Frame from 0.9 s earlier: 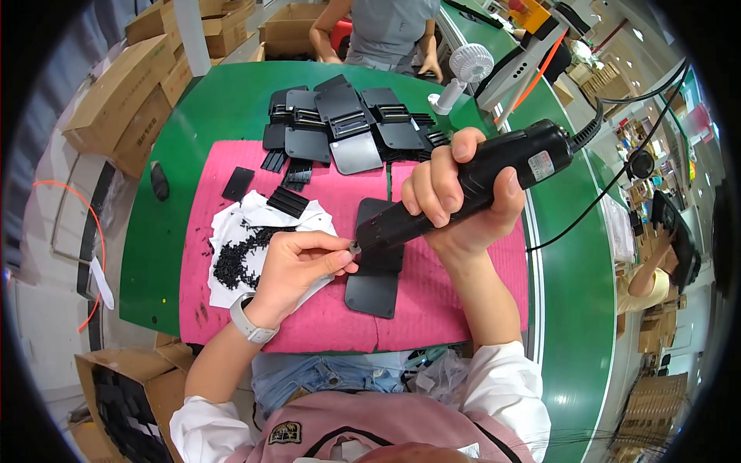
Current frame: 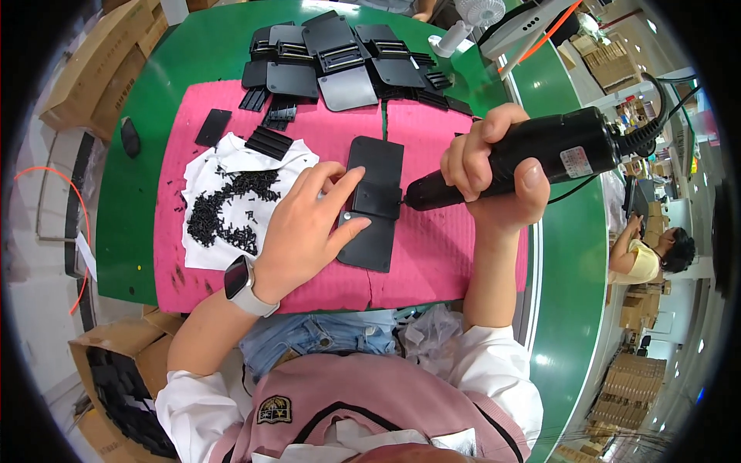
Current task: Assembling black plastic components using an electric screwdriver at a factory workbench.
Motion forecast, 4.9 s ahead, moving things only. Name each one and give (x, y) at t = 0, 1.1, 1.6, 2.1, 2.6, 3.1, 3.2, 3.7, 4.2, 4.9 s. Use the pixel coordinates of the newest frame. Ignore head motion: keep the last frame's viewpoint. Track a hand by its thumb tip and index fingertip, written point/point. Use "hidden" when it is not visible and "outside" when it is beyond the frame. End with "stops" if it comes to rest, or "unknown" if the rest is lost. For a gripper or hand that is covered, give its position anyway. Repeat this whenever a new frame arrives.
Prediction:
black electric screwdriver: (515, 159) (524, 162) (512, 168) (496, 192) stops
black hinged plastic stand: (373, 205) (372, 202) (356, 167) (278, 252) hidden hidden hidden hidden hidden hidden
black hinged plastic stand: (292, 58) (292, 58) (292, 58) (290, 55) (289, 53) (287, 50) (288, 47) (228, 141) (206, 141) (234, 167)
small black ribbed cover plate: (269, 141) (269, 141) (269, 141) (269, 141) (269, 141) (269, 141) (269, 141) (276, 138) (282, 136) (243, 163)
left hand: (361, 225)/(358, 174) (383, 223)/(360, 169) (368, 171)/(359, 143) (266, 236)/(255, 211) (114, 396)/(113, 387) (78, 326)/(78, 316) (72, 290)/(70, 280) (201, 115)/(222, 111) (174, 126)/(190, 113) (212, 140)/(230, 123)
right hand: (542, 171)/(486, 129) (539, 153)/(513, 118) (438, 204)/(454, 162) (334, 324)/(332, 287) (328, 271)/(318, 265) (300, 81)/(291, 46) (304, 75)/(302, 45) (257, 197)/(238, 172) (286, 147)/(299, 130) (261, 183)/(251, 159)

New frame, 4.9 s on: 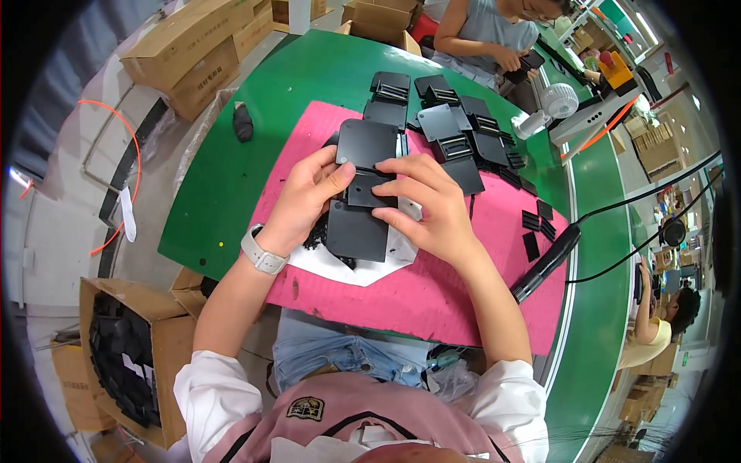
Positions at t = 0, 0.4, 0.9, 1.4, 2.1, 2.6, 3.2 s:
black electric screwdriver: (546, 264) (546, 264) (546, 264) (546, 264) (543, 264) (574, 232) (567, 260)
black hinged plastic stand: (362, 190) (359, 188) (367, 201) (446, 257) (443, 267) stops
small black ribbed cover plate: (372, 190) (367, 191) (377, 196) (455, 250) (453, 268) stops
left hand: (353, 161)/(362, 151) (354, 163)/(362, 155) (365, 174)/(374, 166) (364, 216)/(365, 198) (366, 194)/(363, 191) (422, 229)/(421, 236) (444, 265)/(444, 261)
right hand: (382, 211)/(385, 189) (379, 214)/(388, 206) (384, 218)/(387, 193) (456, 267)/(462, 250) (553, 257)/(571, 261) (585, 241)/(571, 188) (607, 257)/(601, 217)

